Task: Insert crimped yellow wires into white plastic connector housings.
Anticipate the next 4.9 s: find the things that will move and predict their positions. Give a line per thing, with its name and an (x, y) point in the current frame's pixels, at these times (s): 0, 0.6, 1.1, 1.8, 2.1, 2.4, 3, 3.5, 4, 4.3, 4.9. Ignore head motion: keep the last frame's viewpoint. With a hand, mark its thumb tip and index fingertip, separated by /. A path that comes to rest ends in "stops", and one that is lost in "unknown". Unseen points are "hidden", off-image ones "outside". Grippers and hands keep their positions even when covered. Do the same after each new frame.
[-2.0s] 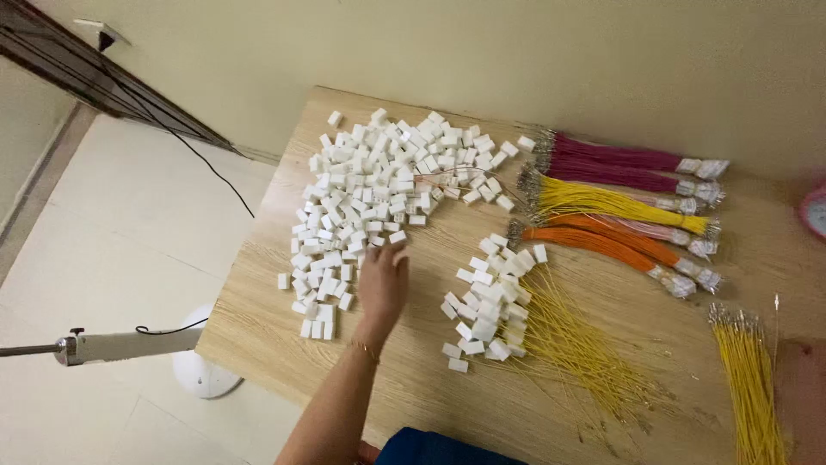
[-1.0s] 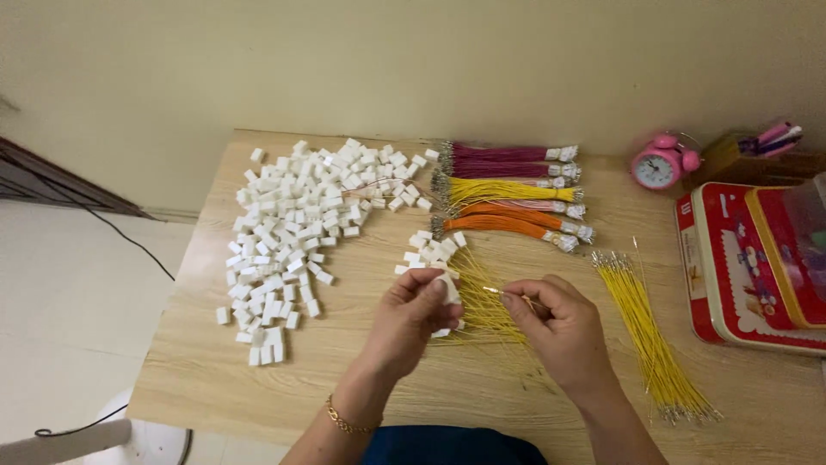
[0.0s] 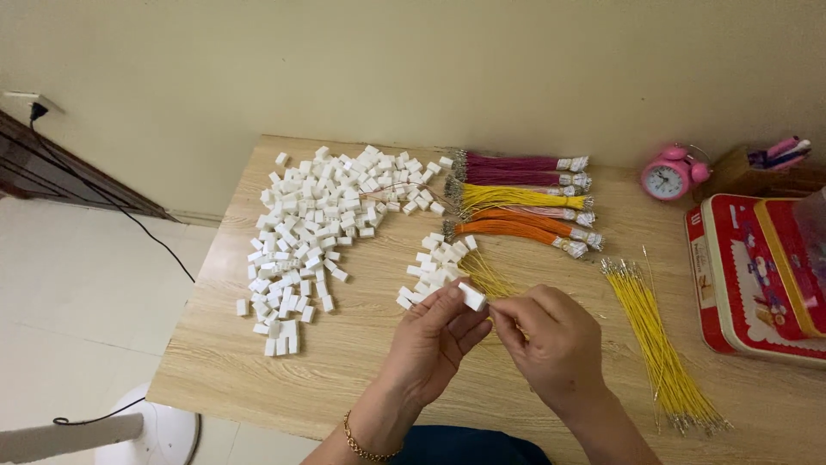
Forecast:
white plastic connector housing: (471, 296) (470, 295) (471, 298) (475, 307) (473, 308) (471, 306) (423, 304) hidden hidden hidden hidden
white plastic connector housing: hidden hidden hidden hidden hidden hidden hidden hidden (396, 259) (450, 269) (466, 291)
crimped yellow wire: hidden hidden hidden hidden hidden hidden hidden hidden (678, 248) (695, 266) (533, 321)
left hand: (455, 292)/(469, 286) (452, 292)/(463, 296) (456, 298)/(465, 285) (462, 306)/(465, 296) (460, 307)/(464, 299) (458, 307)/(464, 300) (433, 313)/(421, 296) (341, 299)/(337, 299) (405, 273)/(397, 250) (447, 278)/(450, 255) (458, 298)/(461, 278)
right hand: (501, 312)/(499, 305) (504, 317)/(502, 305) (510, 314)/(510, 307) (499, 318)/(499, 312) (498, 317)/(497, 314) (497, 314)/(499, 318) (593, 279)/(592, 276) (651, 291)/(656, 305) (674, 257)/(677, 245) (682, 267)/(692, 266) (515, 326)/(513, 316)

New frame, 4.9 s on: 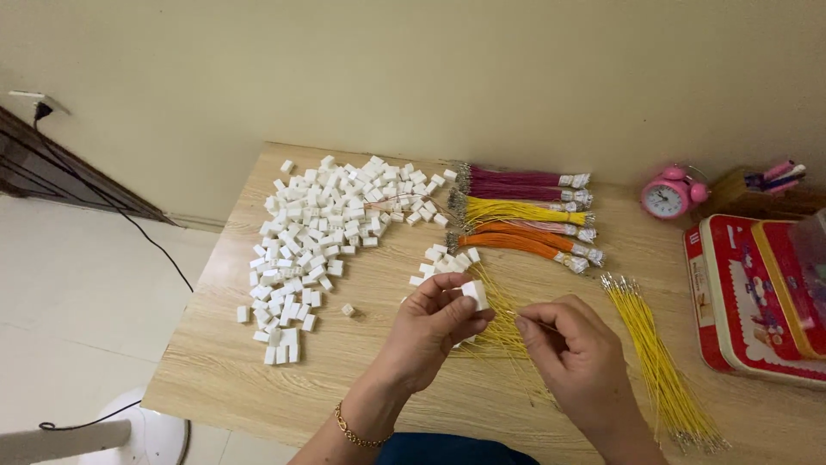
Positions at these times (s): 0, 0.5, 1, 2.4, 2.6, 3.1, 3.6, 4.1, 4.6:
white plastic connector housing: (474, 294) (472, 297) (470, 300) (473, 313) (477, 313) (478, 317) (471, 318) (435, 309) hidden
crimped yellow wire: (539, 324) (517, 323) (515, 319) (514, 324) (519, 322) (516, 326) (508, 329) hidden hidden
left hand: (466, 301)/(468, 282) (457, 292)/(464, 278) (456, 295)/(466, 282) (465, 307)/(471, 295) (466, 308)/(473, 296) (469, 315)/(473, 302) (463, 316)/(470, 305) (442, 320)/(436, 304) (344, 325)/(332, 309)
right hand: (522, 329)/(521, 319) (509, 322)/(508, 314) (507, 318)/(508, 310) (501, 330)/(501, 323) (502, 333)/(505, 327) (502, 333)/(501, 327) (499, 329)/(502, 328) (639, 306)/(638, 309) (654, 318)/(659, 326)

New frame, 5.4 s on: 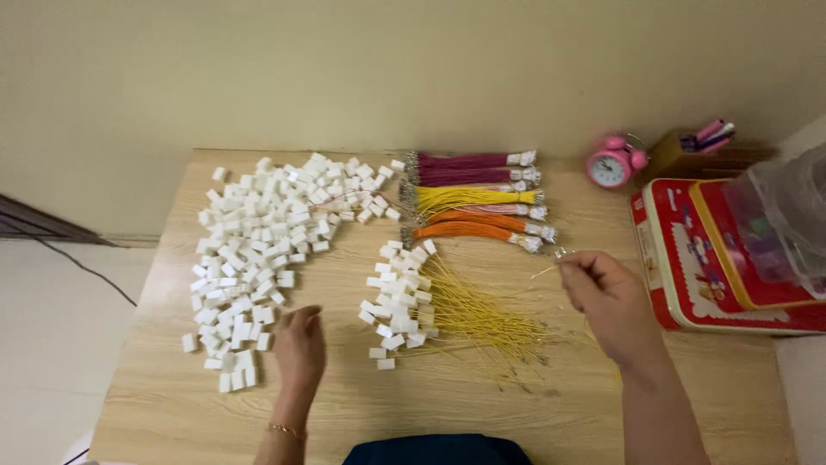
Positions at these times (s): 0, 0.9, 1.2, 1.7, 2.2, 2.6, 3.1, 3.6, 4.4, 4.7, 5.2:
white plastic connector housing: hidden hidden (418, 314) (418, 313) (418, 313) (423, 320) (427, 325) (427, 328) stops
crimped yellow wire: (558, 266) (461, 324) (473, 322) (478, 324) (478, 330) (481, 331) (482, 330) (477, 334) (476, 334) (467, 332) (467, 334)
left hand: (322, 320)/(321, 310) (425, 323)/(435, 315) (415, 318)/(421, 294) (402, 315)/(420, 295) (419, 331)/(421, 300) (422, 336)/(426, 306) (414, 328)/(427, 308) (411, 327)/(424, 313) (414, 332)/(424, 317) stops
right hand: (567, 273)/(557, 266) (460, 334)/(456, 325) (464, 329)/(463, 322) (463, 331)/(463, 326) (460, 337)/(460, 332) (464, 334)/(464, 328) (470, 331)/(469, 324) (463, 339)/(460, 331) (459, 339)/(456, 336) stops

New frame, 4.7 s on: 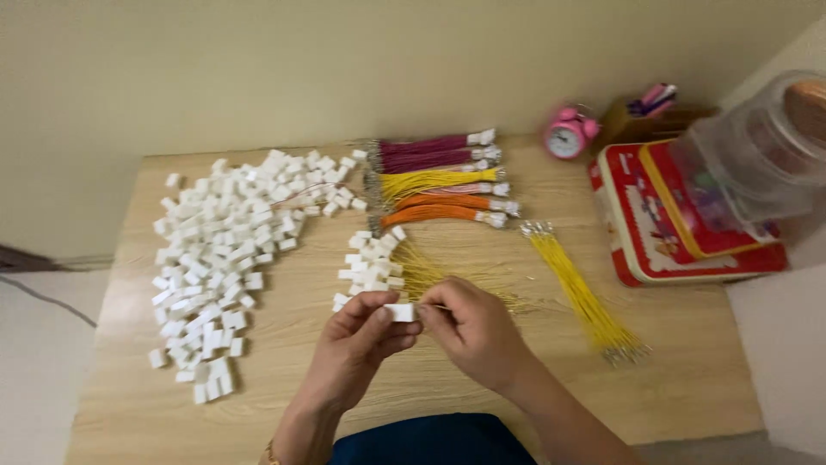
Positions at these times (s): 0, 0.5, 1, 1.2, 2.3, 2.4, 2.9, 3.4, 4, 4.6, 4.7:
white plastic connector housing: (399, 313) (402, 314) (399, 320) (399, 324) (371, 308) hidden hidden hidden hidden hidden hidden
small cluster of white connector housings: (213, 381) (213, 381) (213, 381) (213, 381) (213, 381) (213, 381) (228, 376) (259, 332) (261, 341) (265, 354) (265, 354)
left hand: (385, 313)/(395, 299) (387, 316)/(396, 301) (385, 321)/(392, 308) (387, 326)/(393, 311) (378, 315)/(372, 296) (308, 327)/(302, 316) (243, 379)/(222, 375) (292, 330)/(263, 314) (284, 317)/(277, 318) (386, 297)/(396, 271) (390, 302)/(400, 275)
right hand: (423, 314)/(427, 315) (426, 314)/(428, 314) (423, 320)/(423, 320) (417, 323)/(420, 321) (549, 264)/(549, 263) (570, 257)/(575, 258) (596, 254)/(599, 254) (580, 239)/(580, 235) (597, 232)/(597, 235) (453, 281)/(452, 276) (441, 291)/(440, 284)

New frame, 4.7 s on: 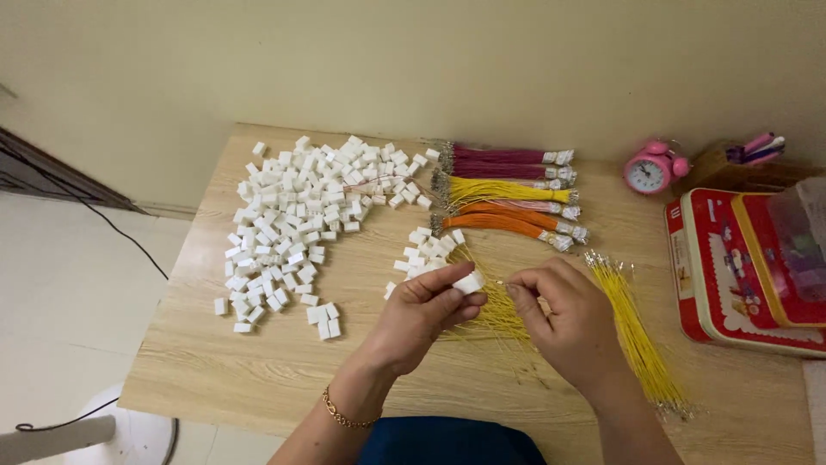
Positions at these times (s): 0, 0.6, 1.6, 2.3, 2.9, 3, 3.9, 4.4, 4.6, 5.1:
white plastic connector housing: (467, 283) (471, 292) (470, 294) (469, 299) (468, 300) (470, 300) (470, 305) (469, 304) (468, 306) (460, 291)
crimped yellow wire: (516, 287) (524, 296) (515, 299) (510, 300) (503, 295) (504, 294) (501, 299) stops
left hand: (457, 293)/(470, 269) (456, 294)/(471, 279) (453, 296)/(469, 278) (455, 302)/(471, 282) (455, 305)/(466, 286) (456, 306)/(468, 286) (459, 309)/(470, 286) (458, 309)/(470, 288) (458, 309)/(470, 287) (445, 292)/(457, 272)
right hand: (516, 291)/(516, 285) (517, 299)/(518, 295) (509, 295)/(512, 296) (500, 305)/(505, 307) (498, 299)/(497, 306) (499, 299)/(498, 306) (495, 305)/(494, 312) (494, 304)/(493, 314) (493, 305)/(493, 313) (493, 303)/(490, 297)

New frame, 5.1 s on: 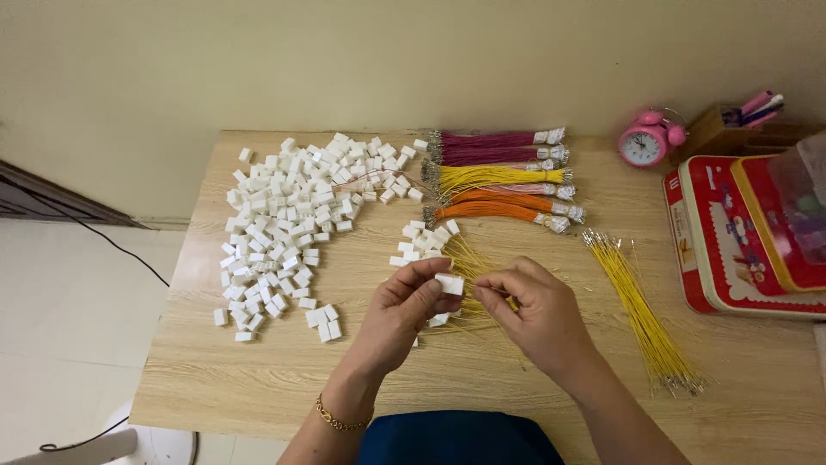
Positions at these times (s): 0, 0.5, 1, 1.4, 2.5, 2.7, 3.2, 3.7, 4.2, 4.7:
white plastic connector housing: (449, 283) (454, 290) (453, 289) (450, 285) (456, 294) (455, 296) (449, 301) (452, 306) stops
crimped yellow wire: (493, 291) (492, 292) (489, 291) (497, 290) (493, 296) (493, 296) (495, 300) (494, 305) (486, 308) (486, 309)
left hand: (433, 285)/(445, 264) (440, 286)/(455, 270) (439, 283)/(453, 269) (432, 278)/(450, 263) (443, 290)/(457, 273) (441, 294)/(455, 279) (436, 298)/(450, 283) (443, 307)/(456, 291) (436, 305)/(452, 291) (436, 305)/(451, 293)
right hand: (482, 292)/(479, 287) (479, 292)/(477, 290) (478, 290)/(476, 292) (486, 289)/(487, 289) (478, 292)/(477, 294) (481, 297)/(481, 296) (477, 303)/(483, 304) (478, 307)/(485, 310) (475, 311)/(480, 315) (474, 313)/(478, 314)

